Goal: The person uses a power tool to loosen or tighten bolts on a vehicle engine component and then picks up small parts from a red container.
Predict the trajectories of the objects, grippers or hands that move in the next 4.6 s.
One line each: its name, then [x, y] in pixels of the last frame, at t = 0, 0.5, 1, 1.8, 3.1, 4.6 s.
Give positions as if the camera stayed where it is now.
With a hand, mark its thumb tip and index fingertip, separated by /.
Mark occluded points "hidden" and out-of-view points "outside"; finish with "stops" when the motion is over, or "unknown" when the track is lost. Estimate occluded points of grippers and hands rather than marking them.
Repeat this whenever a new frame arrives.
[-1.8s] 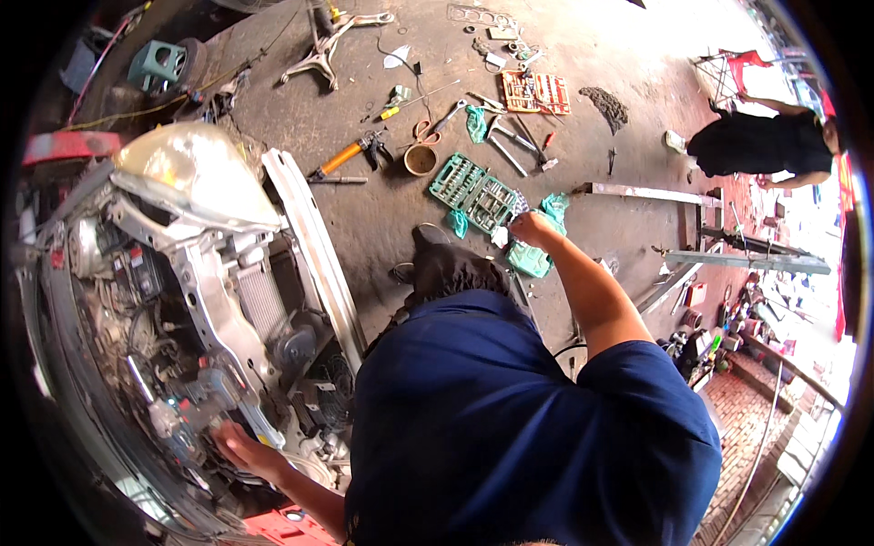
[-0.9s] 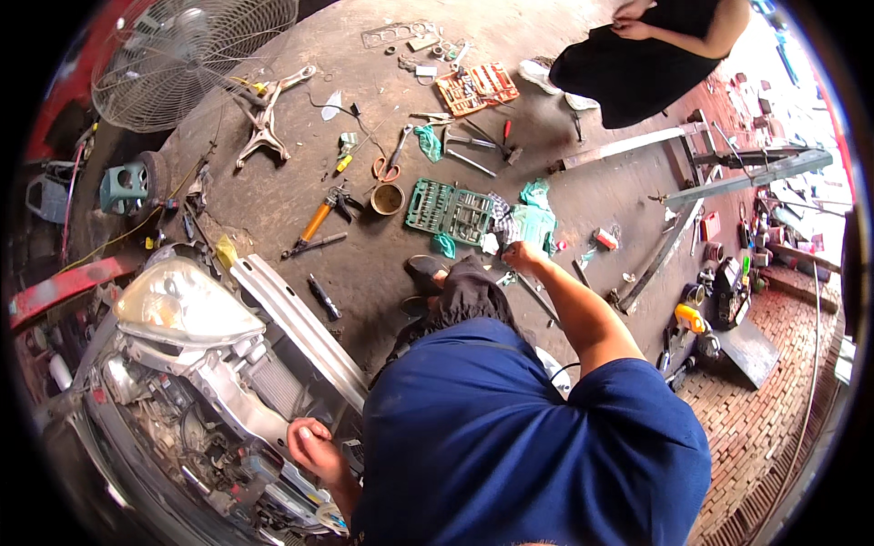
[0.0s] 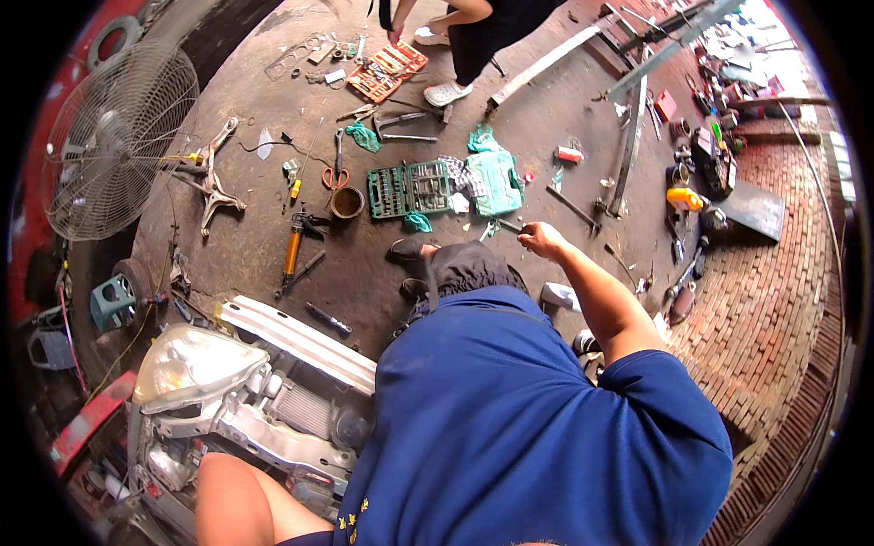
left hand: [228, 534]/[233, 509] outside outside unknown
right hand: [519, 238]/[524, 239] [541, 270]/[543, 273] [533, 288]/[534, 290] [520, 258]/[521, 259] [426, 191]/[433, 191] [448, 209]/[452, 206]

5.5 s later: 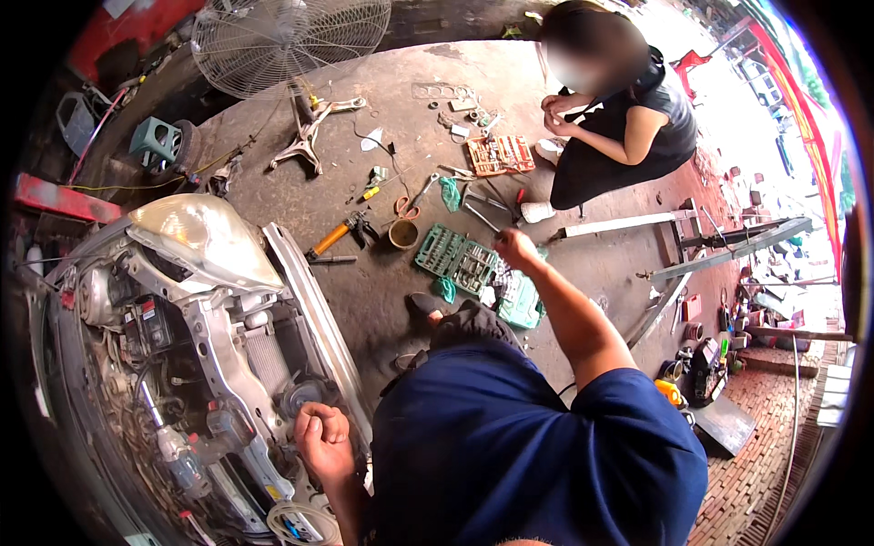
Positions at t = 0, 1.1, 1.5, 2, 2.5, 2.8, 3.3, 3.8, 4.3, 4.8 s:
left hand: [311, 420]/[327, 417] [341, 398]/[348, 398] [375, 383]/[369, 376] [389, 367]/[382, 358] [402, 346]/[395, 337] [404, 362]/[397, 351] [427, 423]/[420, 414] [461, 503]/[453, 501] [469, 525]/[464, 524] [481, 499]/[483, 495]
right hand: [493, 244]/[498, 239] [481, 276]/[487, 278] [483, 275]/[490, 279] [495, 290]/[500, 296] [510, 305]/[514, 312] [506, 306]/[510, 312] [523, 307]/[525, 310] [480, 306]/[480, 304] [374, 496]/[365, 494] [383, 540]/[378, 545]

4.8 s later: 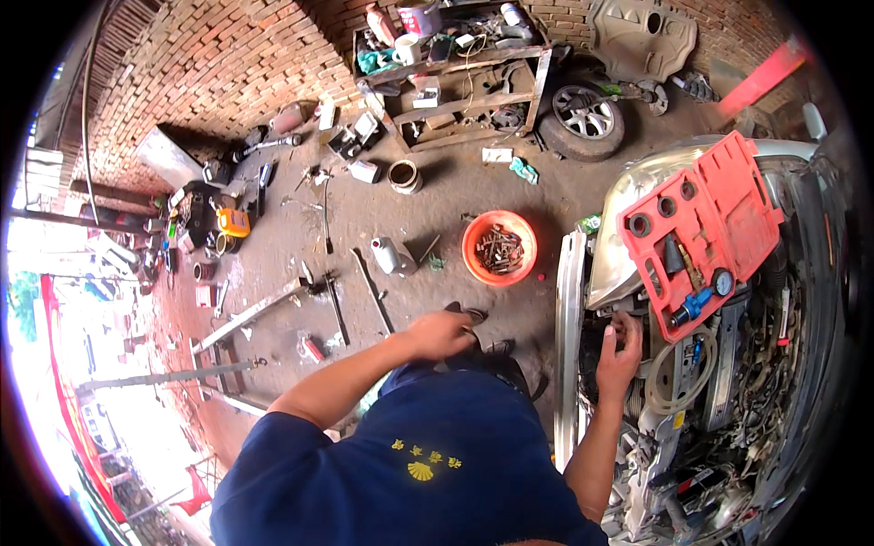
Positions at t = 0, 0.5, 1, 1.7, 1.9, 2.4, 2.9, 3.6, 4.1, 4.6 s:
small metal socket: hidden hidden hidden hidden hidden hidden hidden [448, 310] [471, 391] [495, 479]
left hand: [471, 342]/[468, 330] [371, 340]/[365, 343] [347, 294]/[349, 300] [363, 298]/[365, 306] [371, 335]/[372, 345] [364, 384]/[363, 394] [367, 388]/[365, 396] [434, 291]/[439, 290] [476, 425]/[488, 428] [495, 478]/[494, 476]
right hand: [612, 328]/[621, 313] [549, 355]/[553, 345] [504, 302]/[512, 292] [503, 287]/[509, 288] [497, 285]/[505, 287] [501, 275]/[507, 269] [496, 262]/[501, 258] [441, 310]/[451, 312] [480, 441]/[478, 430] [492, 493]/[482, 476]

